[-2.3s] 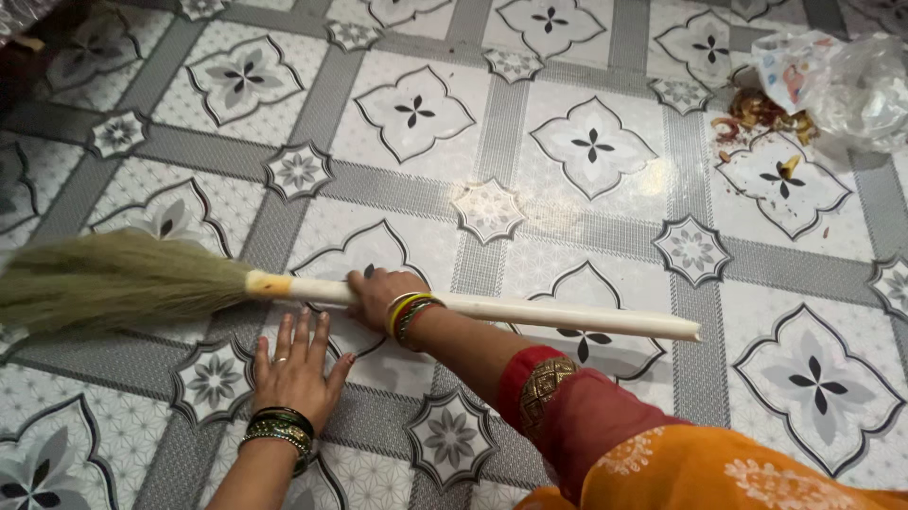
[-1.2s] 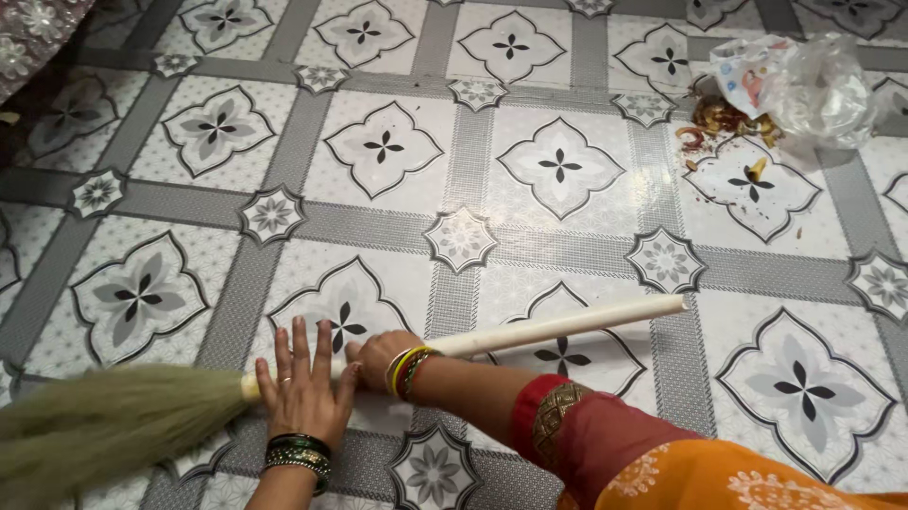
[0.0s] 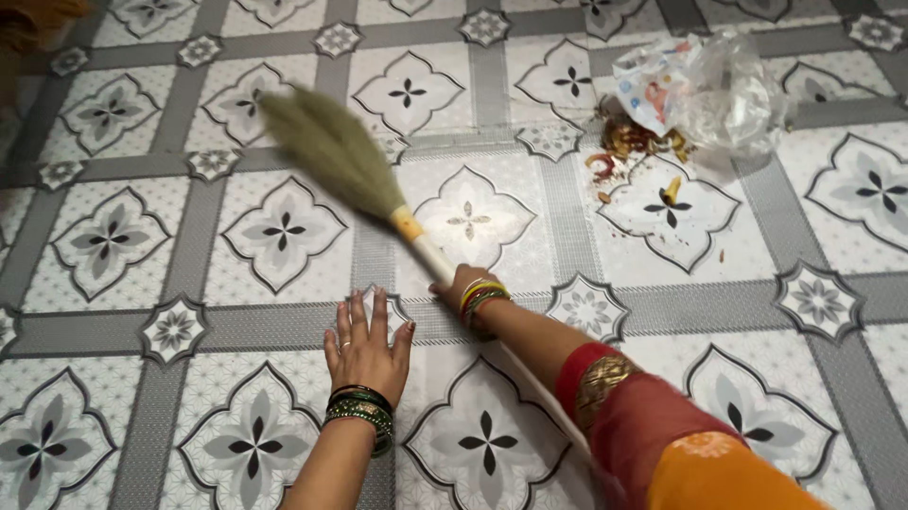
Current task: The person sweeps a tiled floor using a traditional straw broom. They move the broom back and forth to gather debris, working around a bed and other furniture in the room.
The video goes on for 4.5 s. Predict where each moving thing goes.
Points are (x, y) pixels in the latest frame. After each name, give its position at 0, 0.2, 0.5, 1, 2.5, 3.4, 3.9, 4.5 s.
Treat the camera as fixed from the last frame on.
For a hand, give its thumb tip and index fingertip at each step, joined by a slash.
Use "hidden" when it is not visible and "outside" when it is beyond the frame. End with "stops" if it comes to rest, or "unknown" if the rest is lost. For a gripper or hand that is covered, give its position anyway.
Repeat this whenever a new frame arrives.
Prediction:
straw broom with white handle: (418, 241) (473, 226) (519, 224) (416, 264) (467, 275) (569, 218) (339, 311) (493, 230)
left hand: (409, 326)/(377, 289) (433, 312)/(403, 276) (458, 303)/(428, 267) (458, 307)/(427, 262) (431, 341)/(388, 309) (432, 337)/(394, 304) (422, 358)/(393, 319) (490, 330)/(461, 299)
right hand: (429, 288)/(457, 287) (472, 277)/(502, 281) (514, 273)/(545, 284) (457, 328)/(489, 311) (494, 328)/(521, 327) (575, 259)/(606, 267) (404, 353)/(413, 330) (501, 269)/(530, 268)

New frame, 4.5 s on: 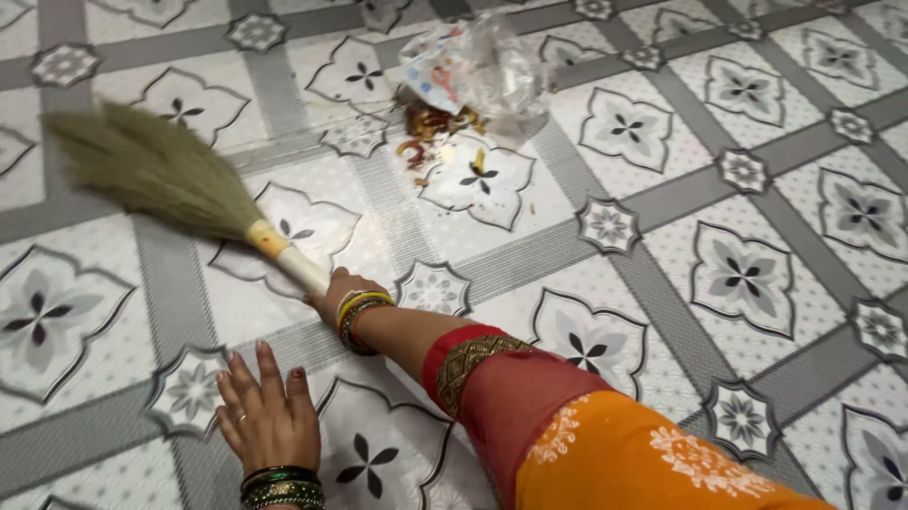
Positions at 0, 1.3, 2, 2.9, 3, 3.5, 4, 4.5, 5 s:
straw broom with white handle: (287, 258) outside (253, 322) (202, 313) (83, 404) (115, 341) (353, 264) (111, 341) outside
left hand: (296, 370)/(258, 344) (149, 460)/(88, 458) (309, 362)/(259, 355) (236, 357)/(175, 334) (201, 378)/(136, 358) (175, 408)/(121, 395) (317, 328)/(278, 304) (156, 391)/(95, 353) outside
right hand: (303, 298)/(341, 288) (194, 506)/(188, 476) (287, 357)/(323, 338) (253, 350)/(293, 321) (214, 416)/(233, 388) (156, 377)/(204, 355) (365, 300)/(394, 304) (169, 383)/(226, 348) outside

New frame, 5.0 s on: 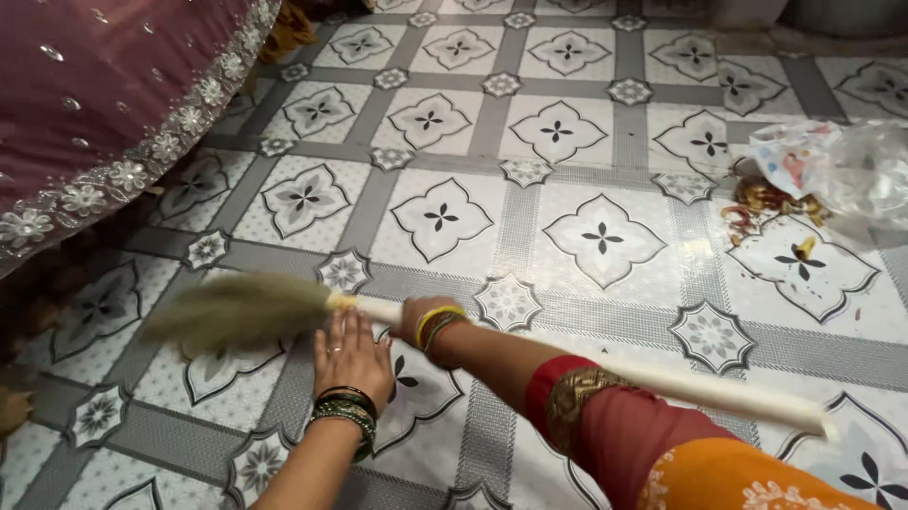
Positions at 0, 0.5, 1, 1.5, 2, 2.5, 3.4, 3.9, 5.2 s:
straw broom with white handle: (362, 306) (367, 341) (320, 310) (451, 235) (480, 281) (560, 242) (375, 261) (326, 273) (308, 325)
left hand: (384, 341)/(358, 310) (361, 332)/(332, 308) (372, 327)/(343, 304) (441, 301)/(416, 275) (468, 268)/(441, 241) (483, 265)/(458, 238) (327, 261)/(294, 245) (317, 288)/(292, 273) (301, 301)/(274, 281)
right hand: (383, 335)/(412, 314) (373, 358)/(385, 338) (378, 335)/(396, 330) (462, 269)/(477, 268) (496, 315)/(508, 313) (563, 273)/(582, 282) (403, 295)/(437, 285) (345, 304)/(379, 294) (304, 342)/(337, 320)

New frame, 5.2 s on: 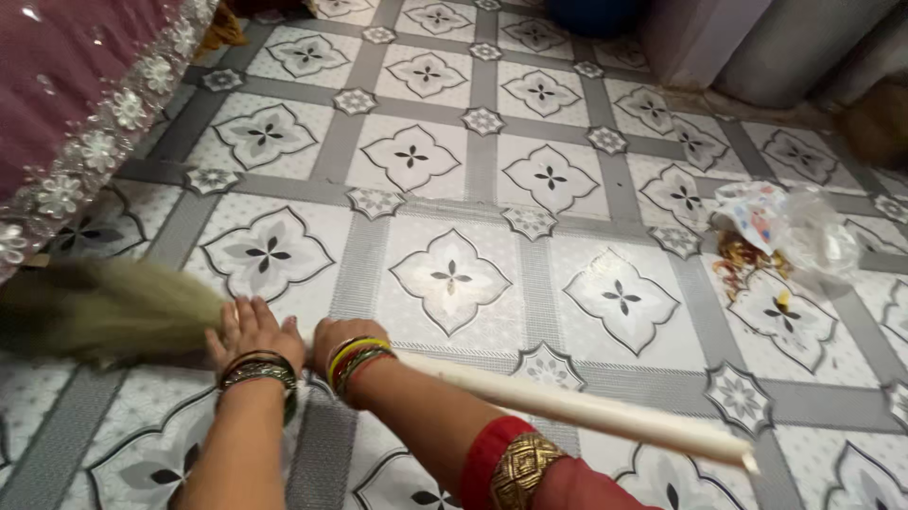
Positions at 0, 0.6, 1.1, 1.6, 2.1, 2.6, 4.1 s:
straw broom with white handle: (308, 347) (327, 362) (335, 289) (321, 308) (292, 359) (310, 375) (247, 354)
left hand: (290, 319)/(253, 296) (281, 311)/(236, 293) (248, 309)/(201, 294) (242, 301)/(190, 284) (244, 322)/(189, 306) (256, 314)/(202, 300) (184, 342)/(132, 352)
right hand: (306, 366)/(338, 340) (361, 392)/(395, 368) (364, 322)/(402, 313) (347, 337)/(388, 323) (321, 384)/(362, 357) (333, 396)/(371, 367) (290, 387)/(331, 362)

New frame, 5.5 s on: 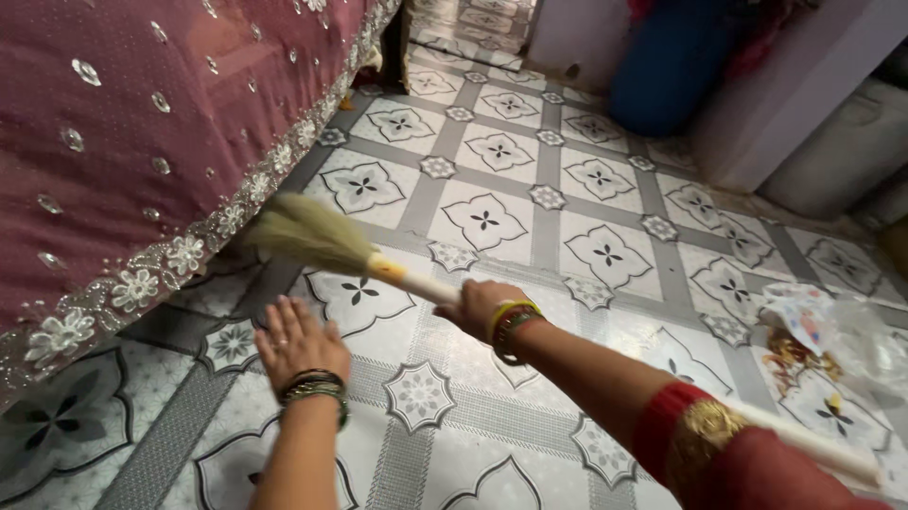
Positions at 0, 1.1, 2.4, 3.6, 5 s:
straw broom with white handle: (404, 278) (419, 257) (419, 243) (385, 286) (401, 248)
left hand: (329, 322)/(293, 295) (366, 320)/(340, 287) (358, 268)/(334, 241) (312, 280)/(293, 249) (347, 283)/(335, 251)
right hand: (435, 313)/(473, 310) (442, 280)/(462, 269) (431, 267)/(445, 271) (410, 307)/(433, 309) (412, 273)/(434, 274)

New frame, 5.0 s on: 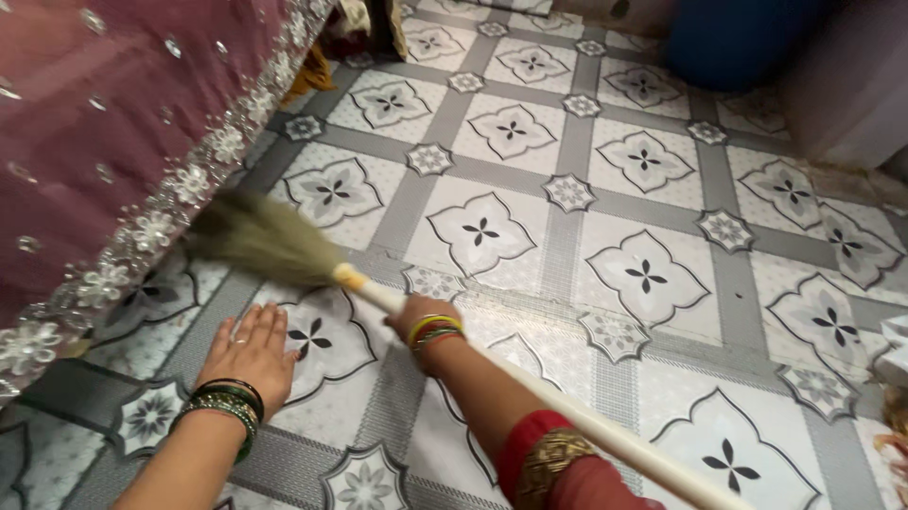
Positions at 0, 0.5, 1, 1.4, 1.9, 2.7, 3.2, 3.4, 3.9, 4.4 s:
straw broom with white handle: (366, 288) (371, 320) (400, 306) (330, 333) (378, 286) (398, 278) (375, 324) (409, 303) (369, 350) (363, 334)
left hand: (293, 351)/(279, 308) (349, 420)/(368, 364) (367, 477)/(401, 407) (367, 476)/(405, 410) (387, 485)/(425, 424) (402, 498)/(442, 436) (408, 488)/(444, 427) (409, 509)/(449, 448) outside/(476, 468) (454, 464)/(450, 423)
right hand: (381, 321)/(412, 313) (396, 360)/(430, 353) (418, 340)/(451, 333) (376, 369)/(396, 356) (391, 320)/(424, 311) (420, 317)/(451, 310) (409, 348)/(436, 336) (433, 335)/(463, 323) (400, 377)/(429, 362) (392, 364)/(426, 354)

